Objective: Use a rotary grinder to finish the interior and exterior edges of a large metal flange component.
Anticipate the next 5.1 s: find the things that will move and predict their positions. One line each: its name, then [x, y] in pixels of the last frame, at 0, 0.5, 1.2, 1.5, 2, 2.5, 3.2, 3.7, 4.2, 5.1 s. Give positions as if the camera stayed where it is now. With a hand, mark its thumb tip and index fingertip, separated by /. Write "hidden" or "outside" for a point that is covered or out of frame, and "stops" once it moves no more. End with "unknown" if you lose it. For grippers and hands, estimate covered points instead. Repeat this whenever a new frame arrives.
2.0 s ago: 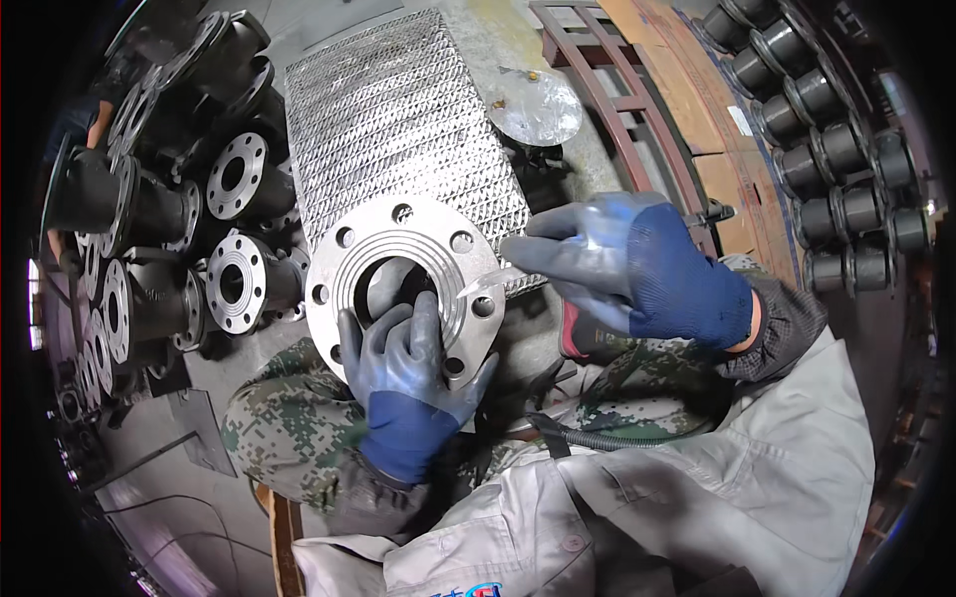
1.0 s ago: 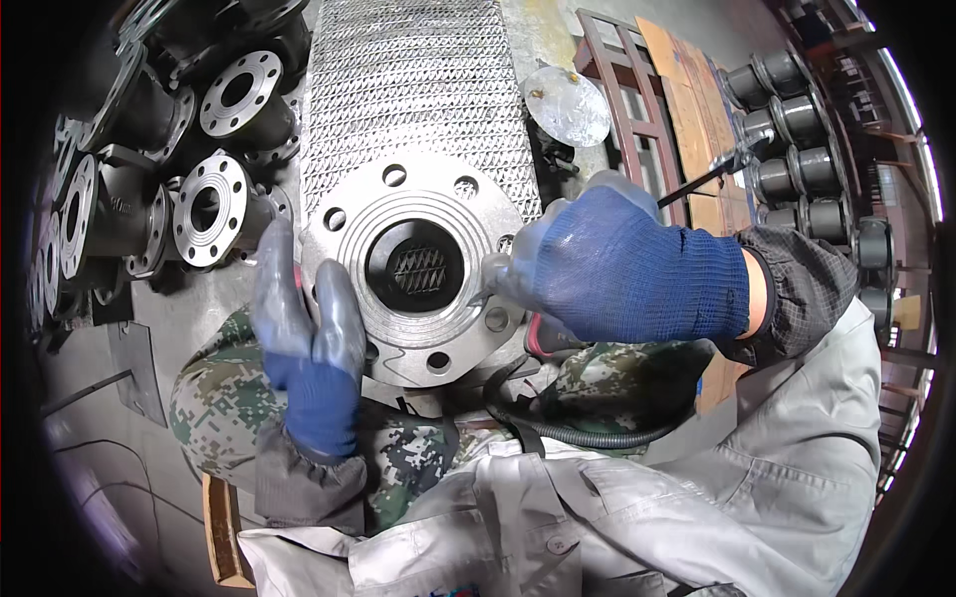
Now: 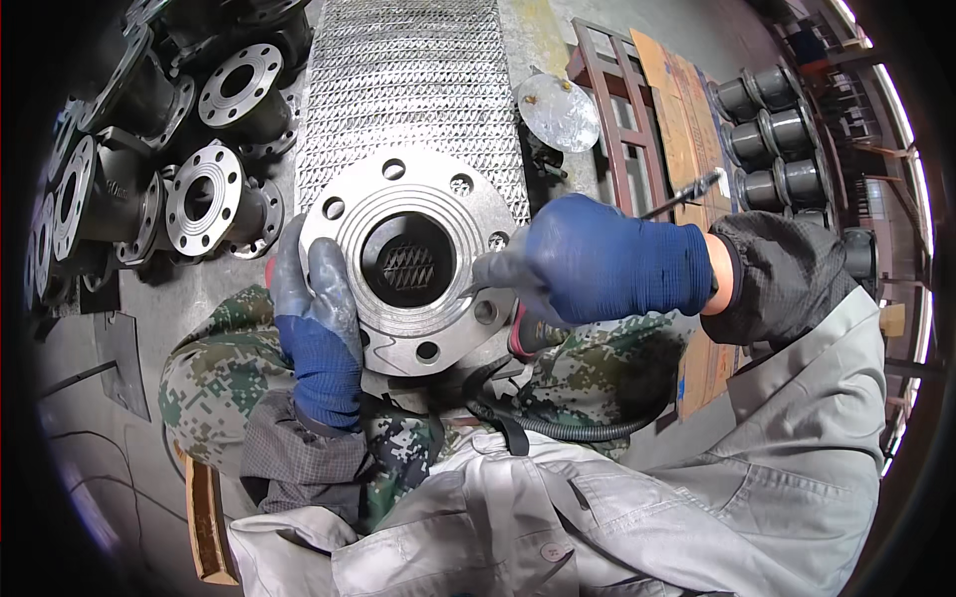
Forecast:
long thin metal scraper tool: [595, 239] [594, 234] [583, 263] [594, 247] [593, 233] [584, 205] [604, 236] [596, 222] [572, 203] [533, 230]
left hand: [322, 243]/[303, 217] [316, 245]/[298, 215] [325, 246]/[314, 217] [323, 246]/[310, 216] [324, 247]/[304, 220] [317, 259]/[299, 224] [466, 351]/[411, 266] [431, 332]/[410, 260] [424, 347]/[387, 261] [423, 365]/[346, 276]
right hand: [527, 279]/[489, 275] [521, 290]/[482, 275] [509, 310]/[471, 303] [542, 286]/[495, 278] [524, 293]/[488, 276] [535, 213]/[498, 194] [566, 244]/[540, 211] [549, 253]/[501, 231] [524, 263]/[480, 248] [461, 281]/[430, 277]

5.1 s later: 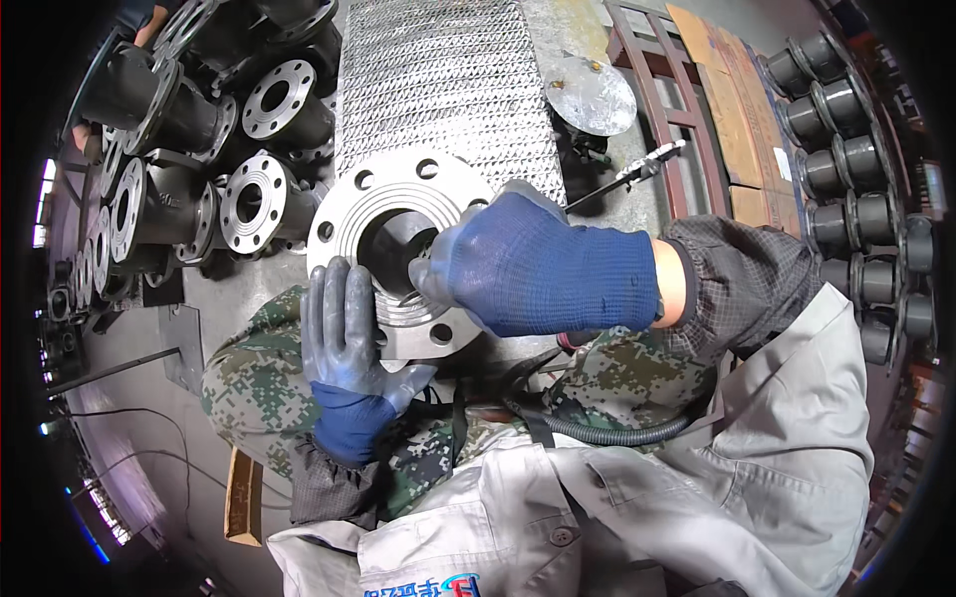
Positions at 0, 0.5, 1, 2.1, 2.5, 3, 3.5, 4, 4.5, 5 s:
steel flanged pipe fitting: [406, 255] [408, 252] [415, 248] [397, 274] [398, 273] [398, 277] [421, 249] [426, 248] stops
long thin metal scraper tool: [541, 221] [611, 199] [663, 205] [648, 165] [652, 163] [656, 166] [610, 298] [596, 300] [599, 292] [599, 287]
left hand: [440, 355]/[361, 272] [561, 406]/[546, 339] [497, 332]/[460, 264] [394, 326]/[393, 295] [400, 340]/[391, 299] [404, 329]/[397, 296] [466, 339]/[422, 252] [467, 344]/[426, 256] [463, 338]/[424, 258] [470, 344]/[426, 255]
right hand: [468, 275]/[436, 272] [593, 206]/[556, 175] [642, 210]/[628, 182] [604, 149]/[597, 138] [607, 147]/[596, 138] [611, 146]/[595, 130] [584, 313]/[534, 260] [537, 321]/[512, 273] [537, 314]/[517, 274] [532, 305]/[522, 275]

